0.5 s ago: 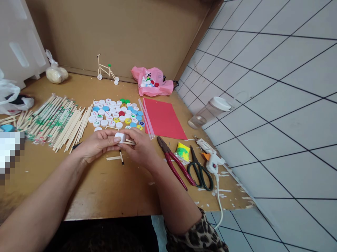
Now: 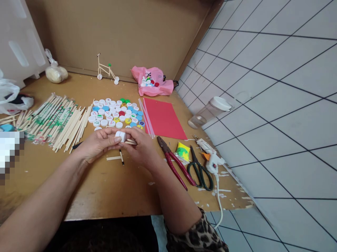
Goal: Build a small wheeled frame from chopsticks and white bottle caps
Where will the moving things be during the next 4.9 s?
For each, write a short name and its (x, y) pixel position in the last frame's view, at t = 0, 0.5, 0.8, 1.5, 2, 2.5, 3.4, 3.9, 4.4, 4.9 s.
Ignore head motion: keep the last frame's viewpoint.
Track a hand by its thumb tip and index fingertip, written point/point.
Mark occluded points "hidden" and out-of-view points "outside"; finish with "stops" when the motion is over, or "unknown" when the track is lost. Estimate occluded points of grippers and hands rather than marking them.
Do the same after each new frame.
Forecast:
white bottle cap: (123, 137) (120, 135) (109, 125) (112, 127) (112, 127) (100, 117) (68, 104) (72, 103) (68, 103) (77, 104)
white bottle cap: (118, 135) (116, 134) (104, 124) (107, 127) (107, 126) (95, 117) (62, 102) (66, 102) (62, 102) (71, 104)
short chopstick piece: (131, 143) (135, 135) (147, 134) (141, 137) (139, 144) (133, 147) (131, 144) stops
short chopstick piece: (131, 141) (136, 134) (148, 133) (143, 137) (141, 143) (134, 147) hidden hidden hidden hidden
long wooden chopstick: hidden hidden hidden hidden hidden hidden hidden hidden (80, 123) (82, 111)
left hand: (125, 138)/(127, 132) (123, 136)/(124, 133) (112, 126)/(113, 124) (116, 129)/(115, 125) (117, 129)/(115, 124) (104, 118)/(102, 115) (71, 99)/(69, 101) (77, 100)/(73, 101) (74, 98)/(70, 101) (84, 103)/(81, 102)
right hand: (119, 141)/(116, 133) (121, 138)/(122, 125) (141, 120)/(139, 124) (134, 127)/(133, 129) (135, 141)/(136, 144) (130, 145)/(127, 137) (96, 128)/(94, 132) (83, 124)/(83, 124) (81, 122)/(81, 121) (84, 117)/(85, 121)

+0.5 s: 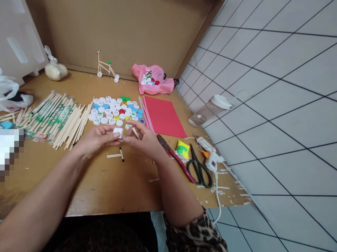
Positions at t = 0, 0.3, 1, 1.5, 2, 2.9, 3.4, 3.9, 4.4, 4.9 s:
white bottle cap: (120, 133) (109, 122) (113, 125) (112, 125) (100, 114) (68, 101) (72, 100) (68, 100) (77, 102) (113, 143)
white bottle cap: (116, 132) (104, 122) (107, 124) (108, 124) (95, 114) (62, 99) (66, 100) (62, 100) (71, 102) (111, 142)
short chopstick piece: (135, 133) (147, 132) (141, 135) (139, 141) (133, 145) (131, 142) stops
short chopstick piece: (136, 132) (148, 131) (143, 135) (141, 141) (134, 145) hidden hidden hidden hidden (121, 141)
long wooden chopstick: hidden hidden hidden hidden hidden hidden hidden (80, 121) (82, 109) (139, 117)
left hand: (123, 134)/(124, 131) (112, 123)/(113, 122) (116, 126)/(115, 122) (117, 127)/(115, 121) (104, 115)/(103, 113) (71, 96)/(69, 99) (77, 97)/(73, 99) (73, 96)/(70, 98) (84, 100)/(81, 100) (116, 149)/(117, 143)
right hand: (122, 136)/(122, 123) (142, 118)/(139, 122) (134, 125)/(133, 127) (135, 139)/(136, 142) (130, 143)/(127, 135) (96, 126)/(94, 129) (83, 122)/(83, 122) (81, 120)/(81, 119) (84, 114)/(85, 119) (129, 133)/(132, 131)

